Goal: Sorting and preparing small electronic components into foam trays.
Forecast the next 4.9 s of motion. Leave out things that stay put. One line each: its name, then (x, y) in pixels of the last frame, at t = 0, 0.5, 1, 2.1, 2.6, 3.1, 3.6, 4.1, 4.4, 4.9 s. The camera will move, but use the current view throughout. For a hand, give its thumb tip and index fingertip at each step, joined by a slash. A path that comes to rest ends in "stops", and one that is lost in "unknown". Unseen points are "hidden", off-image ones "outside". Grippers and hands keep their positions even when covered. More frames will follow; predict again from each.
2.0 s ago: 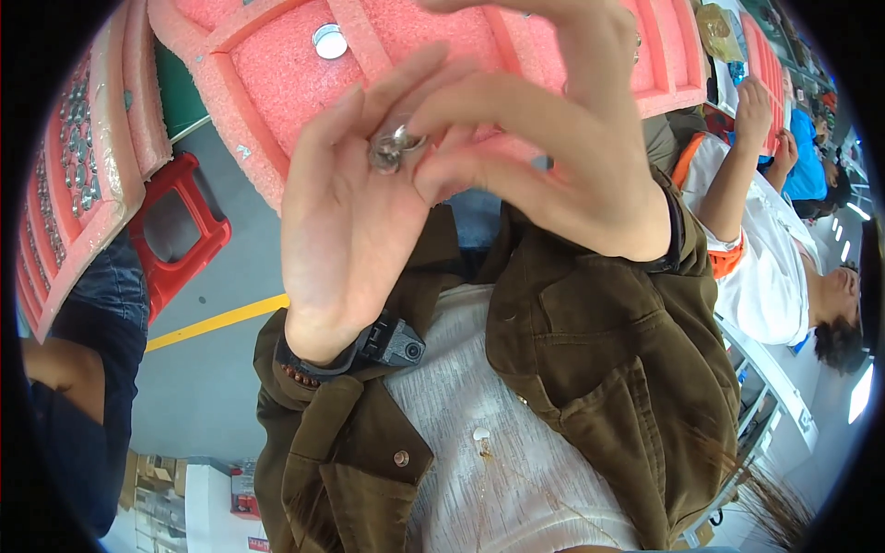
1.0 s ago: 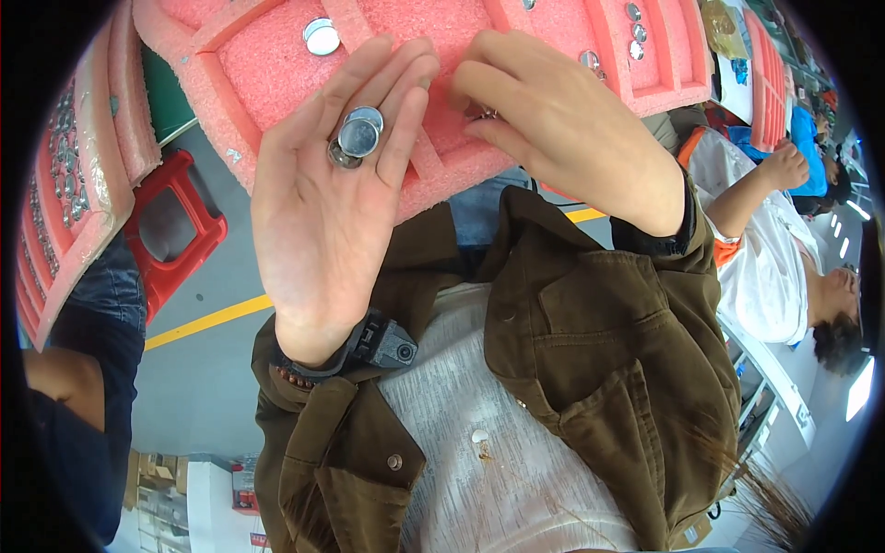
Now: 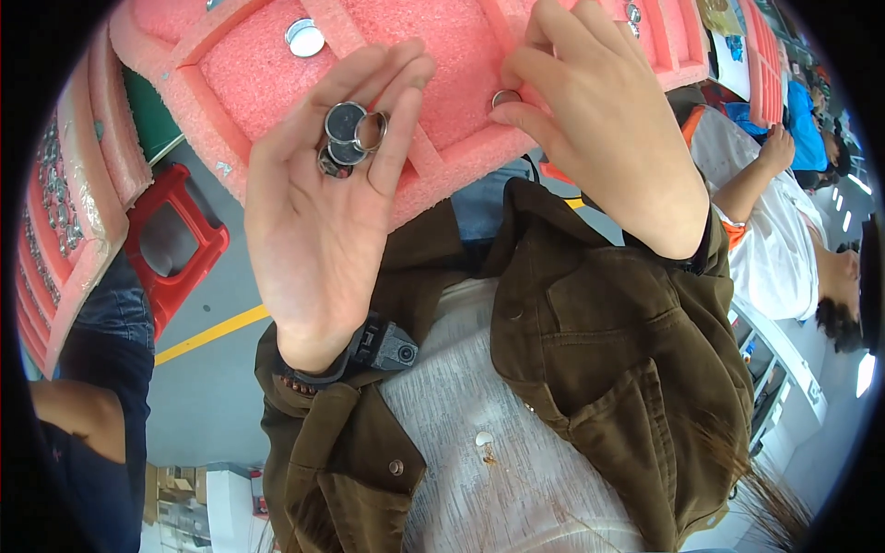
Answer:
handful of silver metal discs: (344, 138) (332, 153) (140, 140) hidden hidden hidden hidden hidden hidden hidden
silver metal disc: (371, 131) (357, 158) hidden hidden hidden hidden hidden hidden hidden hidden
left hand: (279, 116)/(360, 43) (256, 146)/(345, 73) (94, 119)/(182, 13) unknown
right hand: (523, 107)/(530, 81) (464, 109)/(457, 58) (493, 54)/(477, 21) (522, 97)/(508, 59) unknown

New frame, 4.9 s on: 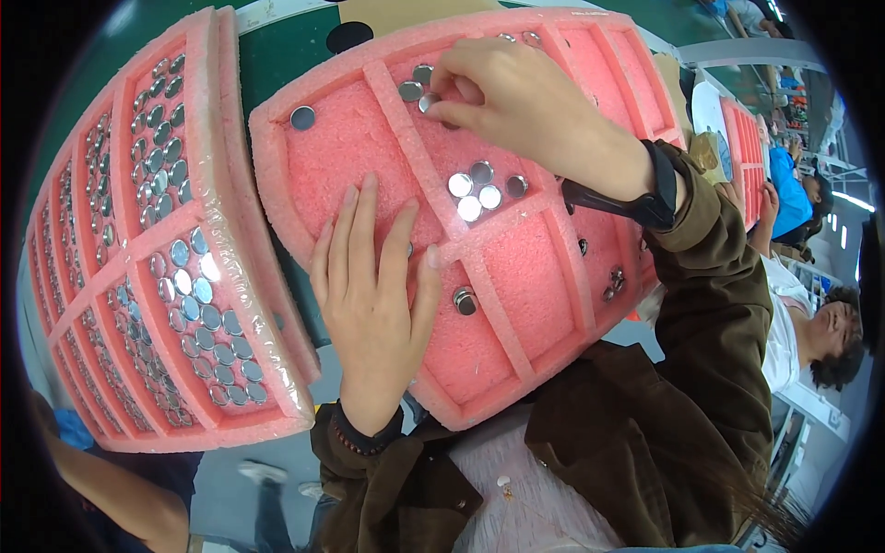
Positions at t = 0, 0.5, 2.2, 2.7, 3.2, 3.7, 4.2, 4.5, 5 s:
silver metal disc: (409, 91) (409, 91) (409, 91) (409, 91) (409, 91) (417, 104) (429, 133) (428, 129) hidden
silver metal disc: (423, 75) (423, 75) (423, 75) (423, 75) (423, 75) (438, 96) (451, 129) (450, 126) hidden
silver metal disc: (427, 104) (444, 164) (444, 164) (444, 164) (444, 164) (444, 164) (444, 164) (444, 164) hidden
right hand: (437, 107)/(444, 86) (470, 121)/(466, 101) (511, 97)/(466, 86) (493, 89)/(457, 76) (472, 71)/(431, 56) (460, 83)/(413, 76) (476, 116)/(437, 118) (474, 61)/(441, 51) (499, 87)/(478, 79)

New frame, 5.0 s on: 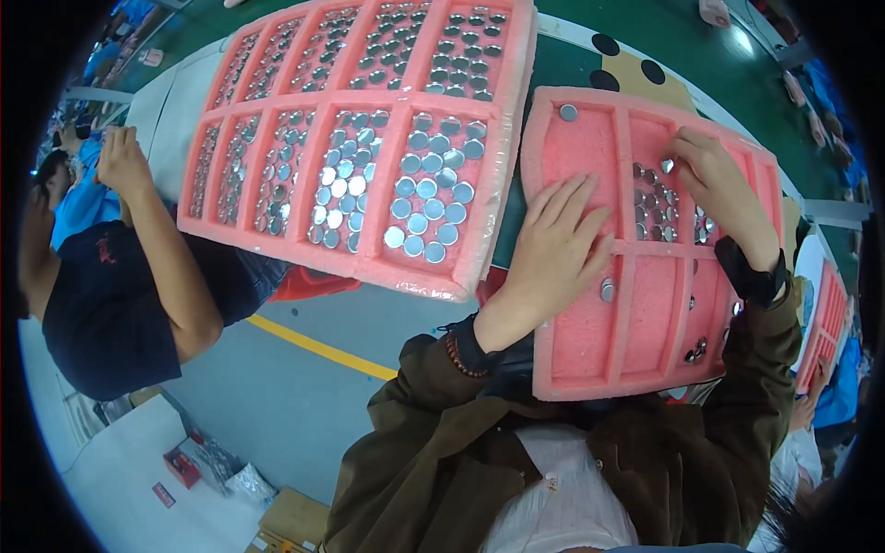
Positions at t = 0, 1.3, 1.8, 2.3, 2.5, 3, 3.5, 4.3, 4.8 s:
silver metal disc: (568, 112) hidden hidden hidden (616, 105) (656, 154) hidden hidden hidden
left hand: (604, 238)/(606, 208) (596, 253)/(597, 207) (596, 254)/(597, 210) (593, 253)/(598, 210) (590, 252)/(597, 210) (590, 253)/(597, 209) (588, 253)/(598, 210) (591, 251)/(596, 207) (581, 247)/(584, 202)
right hand: (683, 167)/(673, 156) (547, 116)/(540, 103) (547, 124)/(554, 108) (570, 103)/(560, 97) (613, 106)/(607, 99) (666, 158)/(652, 140) (657, 159)/(664, 155) (662, 166)/(649, 159) (784, 214)/(780, 185)

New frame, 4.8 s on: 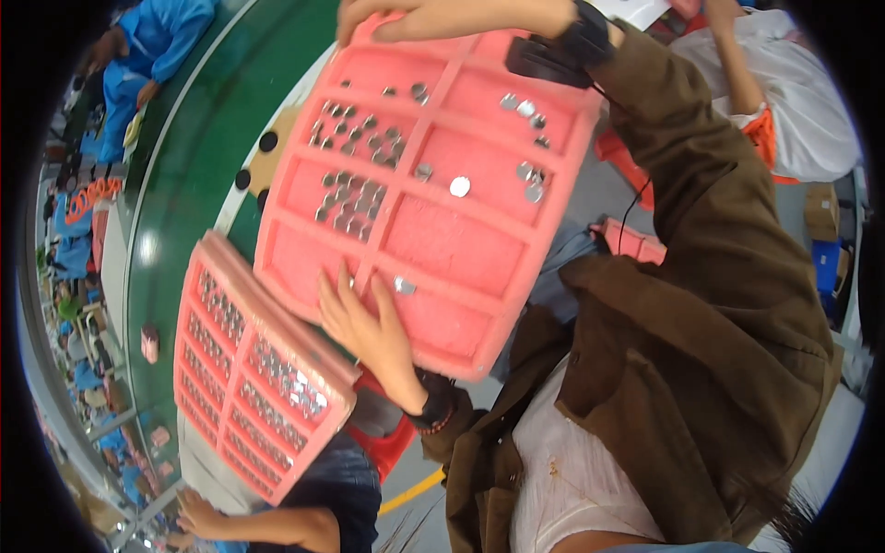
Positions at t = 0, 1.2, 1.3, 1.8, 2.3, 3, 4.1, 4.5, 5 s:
silver metal disc: (509, 101) (526, 110) (525, 114) (503, 103) hidden hidden hidden hidden hidden
right hand: (375, 43)/(348, 43) (532, 117)/(519, 98) (534, 117)/(519, 99) (518, 100)/(509, 94) (307, 194)/(305, 188) (323, 167)/(317, 169) (437, 162)/(426, 153) (438, 156)/(434, 145) (442, 163)/(431, 157)

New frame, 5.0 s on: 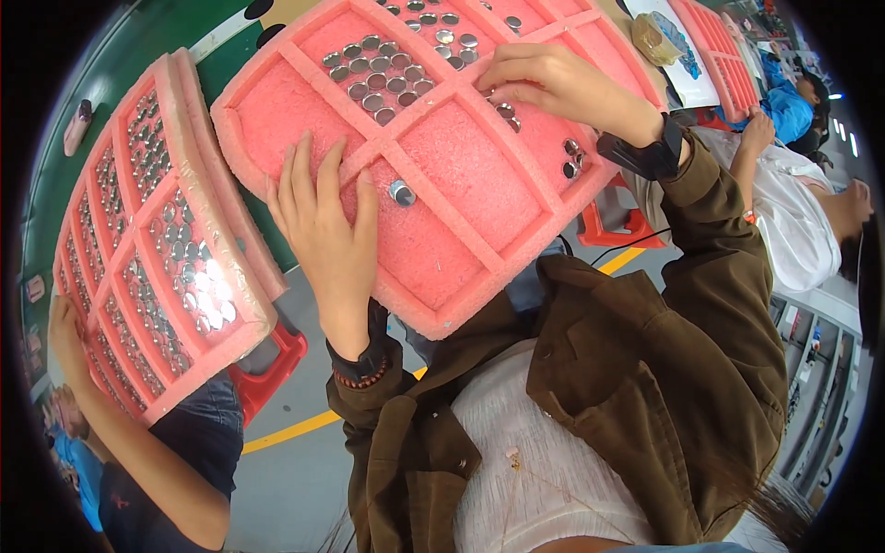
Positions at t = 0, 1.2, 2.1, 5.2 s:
right hand: (499, 94)/(487, 83) (524, 120)/(489, 100) (473, 41)/(455, 23) (341, 34)/(332, 26)

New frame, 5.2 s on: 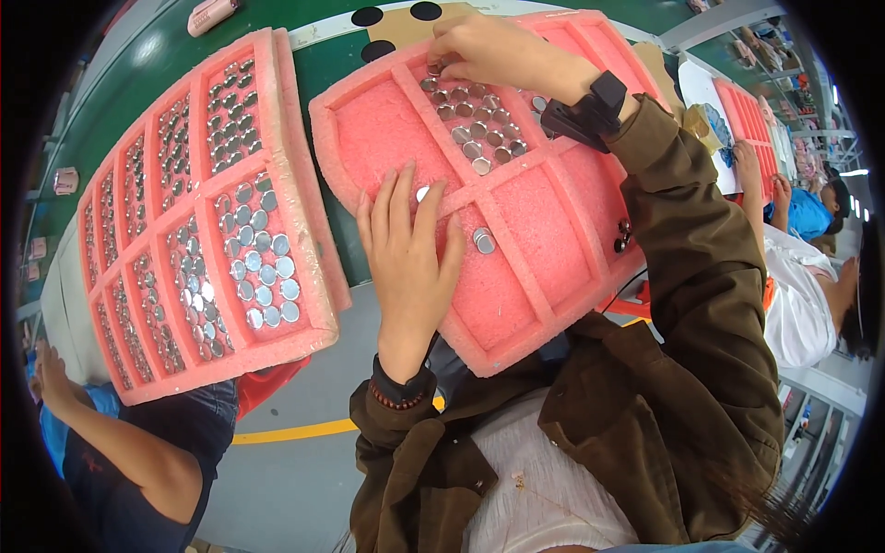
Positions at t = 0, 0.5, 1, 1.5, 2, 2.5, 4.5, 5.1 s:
right hand: (443, 71)/(436, 61) (459, 54)/(444, 49) (453, 78)/(433, 86) (472, 65)/(457, 66) (465, 74)/(441, 73) (552, 54)/(541, 47) (541, 78)/(513, 69) (539, 64)/(510, 52)

